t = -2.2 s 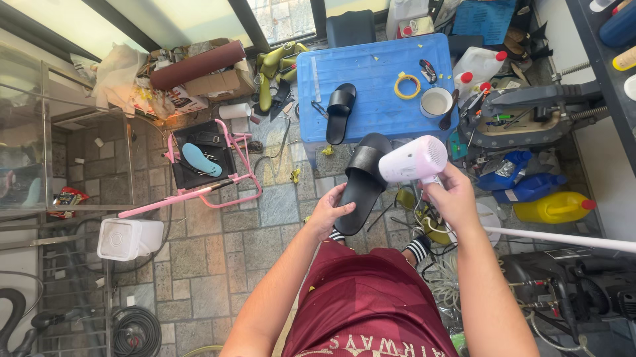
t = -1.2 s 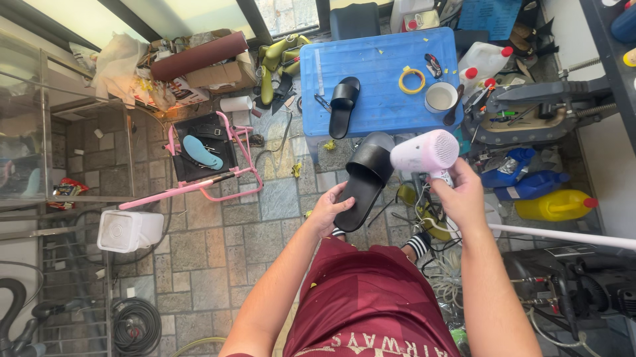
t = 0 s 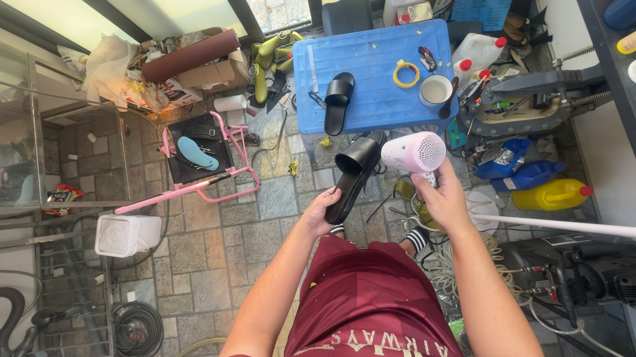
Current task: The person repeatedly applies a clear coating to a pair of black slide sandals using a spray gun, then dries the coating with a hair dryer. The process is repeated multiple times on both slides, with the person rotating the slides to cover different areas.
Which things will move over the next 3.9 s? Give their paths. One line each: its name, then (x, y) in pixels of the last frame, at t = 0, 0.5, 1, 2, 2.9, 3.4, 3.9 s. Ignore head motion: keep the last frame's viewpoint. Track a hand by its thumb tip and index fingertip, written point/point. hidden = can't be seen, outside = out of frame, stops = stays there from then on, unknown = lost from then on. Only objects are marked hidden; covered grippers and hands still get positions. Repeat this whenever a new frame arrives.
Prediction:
black slide sandal: (355, 175) (355, 176) (348, 176) (353, 170) (348, 183) (339, 171) (338, 160)
pink and white hair dryer: (414, 155) (434, 154) (402, 165) (416, 159) (446, 169) (378, 206) (403, 173)
left hand: (339, 189)/(350, 187) (339, 190)/(337, 174) (331, 188)/(332, 176) (342, 193)/(329, 174) (318, 193)/(332, 176) (313, 183)/(326, 164) (323, 181)/(327, 164)
right hand: (416, 178)/(422, 160) (431, 175)/(436, 167) (403, 187)/(412, 173) (418, 182)/(419, 172) (447, 191)/(449, 174) (398, 222)/(396, 198) (401, 198)/(410, 177)

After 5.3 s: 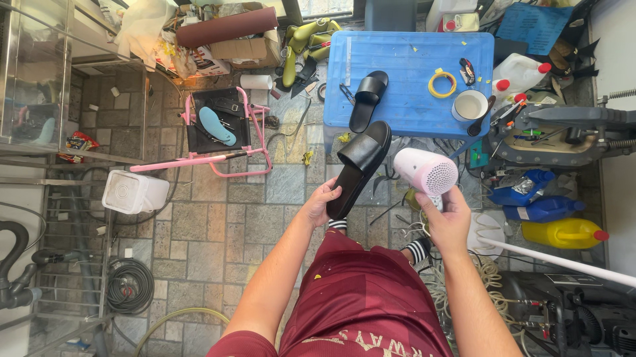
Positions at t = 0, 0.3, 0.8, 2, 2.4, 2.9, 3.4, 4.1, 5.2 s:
pink and white hair dryer: (425, 173) (421, 176) (423, 173) (403, 168) (422, 162) (422, 160) (433, 162) (404, 181) (418, 177)
right hand: (419, 197)/(431, 178) (419, 199)/(422, 184) (421, 195)/(426, 184) (401, 191)/(405, 180) (420, 185)/(425, 174) (420, 182)/(422, 171) (426, 181)/(434, 167) (402, 202)/(408, 183) (414, 197)/(422, 178)

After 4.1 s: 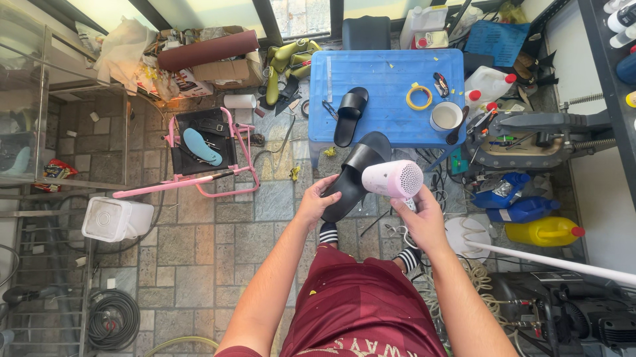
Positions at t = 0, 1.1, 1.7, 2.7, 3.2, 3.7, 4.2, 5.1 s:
black slide sandal: (354, 176) (355, 174) (359, 186) (381, 206) (405, 200) (447, 231) (442, 224) (444, 192)
pink and white hair dryer: (394, 180) (407, 176) (428, 175) (609, 167) outside outside stops
left hand: (341, 195)/(339, 176) (333, 186)/(344, 183) (350, 212)/(341, 186) (374, 230)/(365, 206) (388, 223)/(383, 196) (426, 236)/(434, 229) (422, 230)/(430, 222) (421, 203)/(427, 181)
right hand: (393, 202)/(398, 183) (405, 197)/(411, 177) (428, 194)/(425, 186) (569, 196)/(584, 195) (622, 199)/outside (606, 334)/outside outside outside

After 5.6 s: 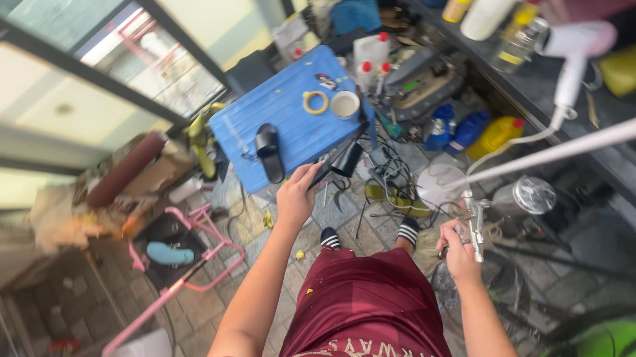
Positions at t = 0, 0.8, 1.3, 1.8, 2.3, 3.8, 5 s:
black slide sandal: (338, 161) (297, 152) (294, 151) (291, 151) (291, 151) (287, 153) (285, 156)
metal spray gun with cup: (487, 216) (343, 180) (330, 182) (320, 186) (334, 179) (339, 173) (329, 184)
left hand: (317, 187)/(320, 163) (274, 186)/(277, 168) (273, 188)/(275, 168) (270, 187)/(273, 168) (270, 186)/(273, 168) (263, 188)/(268, 169) (262, 190)/(265, 171)
right hand: (446, 227)/(447, 224) (342, 188)/(349, 191) (331, 189)/(341, 196) (326, 196)/(333, 209) (335, 190)/(340, 198) (338, 182)/(347, 195) (331, 196)/(342, 209)

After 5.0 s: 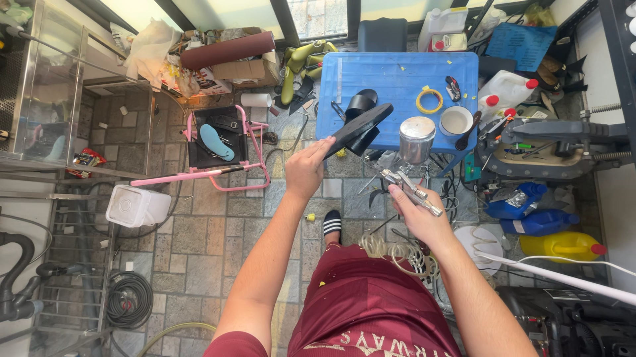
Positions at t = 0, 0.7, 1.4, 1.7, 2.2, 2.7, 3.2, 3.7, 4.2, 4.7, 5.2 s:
black slide sandal: (358, 130) (354, 132) (356, 137) (355, 140) (353, 141) (354, 144) (353, 145) (352, 146) (349, 146) stops
metal spray gun with cup: (411, 178) (418, 176) (414, 182) (422, 178) (419, 178) (410, 185) (412, 184) (425, 176) (408, 185) (410, 183) (430, 173)
left hand: (320, 154)/(333, 137) (325, 159)/(330, 137) (328, 163)/(332, 142) (329, 166)/(332, 143) (329, 170)/(330, 145) stops
right hand: (393, 188)/(396, 205) (399, 185)/(404, 193) (394, 194)/(399, 214) (401, 189)/(401, 198) (401, 188)/(404, 192) (391, 199)/(393, 205) (393, 197)/(399, 213) (406, 185)/(411, 194) (390, 197)/(393, 204) (392, 194)/(395, 207) (407, 181)/(406, 193)

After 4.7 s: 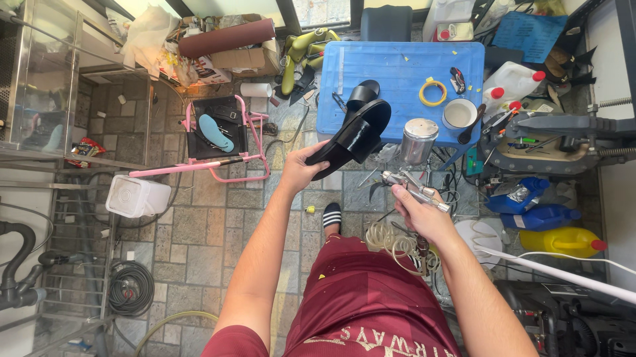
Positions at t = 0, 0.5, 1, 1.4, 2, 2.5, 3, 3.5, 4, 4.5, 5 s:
metal spray gun with cup: (414, 177) (436, 167) (418, 174) (414, 176) (436, 167) (419, 173) (412, 174) (427, 169) (419, 172) (414, 177) (434, 173)
right hand: (396, 188)/(399, 201) (412, 175)/(411, 187) (398, 184)/(401, 191) (393, 189)/(392, 206) (412, 175)/(412, 192) (399, 182)/(402, 193) (393, 187)/(393, 209) (405, 178)/(406, 197) (400, 183)/(403, 195) (394, 188)/(393, 208) (412, 182)/(411, 196)

